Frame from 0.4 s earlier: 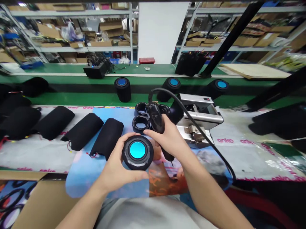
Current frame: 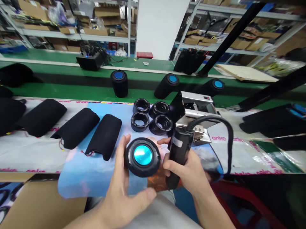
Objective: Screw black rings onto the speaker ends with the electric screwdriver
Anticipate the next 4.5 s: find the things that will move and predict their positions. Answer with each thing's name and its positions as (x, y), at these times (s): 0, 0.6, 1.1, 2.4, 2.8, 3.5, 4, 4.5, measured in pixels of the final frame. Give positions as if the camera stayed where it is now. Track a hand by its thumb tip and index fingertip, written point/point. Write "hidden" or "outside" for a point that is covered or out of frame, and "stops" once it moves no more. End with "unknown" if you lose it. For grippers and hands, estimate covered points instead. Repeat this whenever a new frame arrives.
black electric screwdriver: (178, 155) (173, 157) (145, 119) (140, 147) (139, 153) (156, 151) (165, 142) (164, 145)
black cylindrical speaker with blue end: (142, 157) (147, 174) (133, 165) (93, 197) (98, 186) (140, 162) (141, 159) (138, 160)
black plastic ring: (140, 121) (140, 121) (136, 123) (132, 148) (135, 152) (140, 154) (144, 151) (143, 153)
left hand: (155, 189)/(123, 139) (159, 217)/(140, 141) (140, 182)/(134, 142) (103, 211)/(90, 170) (109, 198)/(99, 160) (154, 177)/(145, 137) (155, 180)/(143, 134) (162, 186)/(142, 130)
right hand: (158, 159)/(161, 142) (157, 155)/(159, 144) (136, 127)/(143, 117) (141, 158)/(139, 146) (134, 169)/(137, 147) (153, 173)/(141, 137) (149, 168)/(150, 137) (147, 169)/(150, 140)

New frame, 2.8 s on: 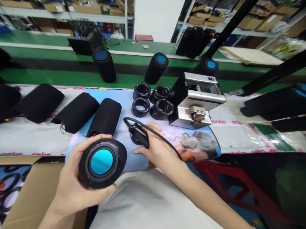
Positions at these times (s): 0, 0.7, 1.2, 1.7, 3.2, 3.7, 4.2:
black electric screwdriver: (141, 136) (158, 129) (168, 121) (167, 123) hidden hidden hidden
black cylindrical speaker with blue end: (103, 163) (142, 137) (145, 133) (144, 134) (184, 133) stops
black plastic ring: (136, 135) (143, 135) (146, 132) (144, 133) (188, 132) stops
left hand: (114, 174)/(101, 139) (156, 154)/(146, 118) (157, 156)/(145, 115) (165, 160)/(144, 110) (195, 147)/(185, 117) (192, 146)/(186, 118) (191, 147)/(183, 117)
right hand: (135, 151)/(138, 131) (155, 150)/(143, 117) (152, 146)/(152, 118) (150, 146)/(152, 121) unknown

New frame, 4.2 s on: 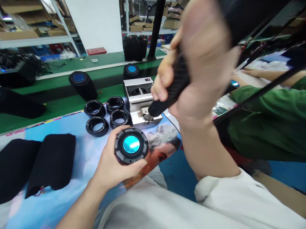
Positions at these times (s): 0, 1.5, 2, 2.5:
left hand: (142, 156)/(129, 128) (145, 158)/(131, 131) (146, 159)/(135, 133) (148, 163)/(128, 127)

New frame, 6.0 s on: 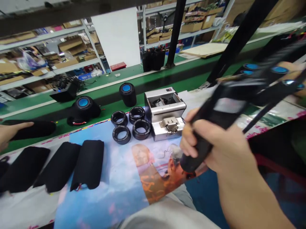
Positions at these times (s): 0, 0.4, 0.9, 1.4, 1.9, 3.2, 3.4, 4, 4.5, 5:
black electric screwdriver: (218, 121) (162, 135) (165, 131) (138, 129) (147, 139) (144, 147) (141, 150) (141, 147) (142, 151) (144, 152)
black cylindrical speaker with blue end: (73, 139) (91, 154) (113, 173) (114, 172) (117, 168) (124, 170) (124, 170) (124, 172) (124, 172) (126, 174)
black plastic ring: (142, 128) (142, 128) (142, 128) (136, 133) (116, 149) (122, 171) (123, 170) (123, 170) (124, 171) (124, 173)
right hand: (187, 120)/(189, 122) (140, 136)/(152, 134) (150, 135)/(153, 125) (143, 137)/(141, 128) (131, 156)/(130, 143) (132, 187)/(123, 150) (135, 186)/(132, 156) (134, 182)/(130, 151) (134, 180)/(132, 153) (136, 186)/(134, 156)

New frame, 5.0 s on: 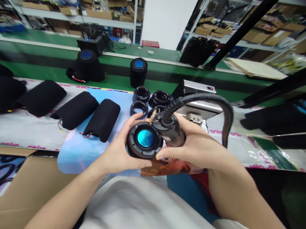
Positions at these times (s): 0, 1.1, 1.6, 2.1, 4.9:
black electric screwdriver: (170, 130) outside outside hidden hidden
black cylindrical speaker with blue end: (144, 141) (161, 128) (164, 130) (166, 131) (168, 131)
black plastic ring: (145, 139) (161, 127) (165, 129) (166, 130) (169, 130)
left hand: (154, 165)/(144, 113) (168, 139)/(162, 113) (173, 143)/(167, 114) (176, 147)/(168, 116) (179, 148)/(170, 114)
right hand: (153, 153)/(155, 130) outside/(295, 90) unknown

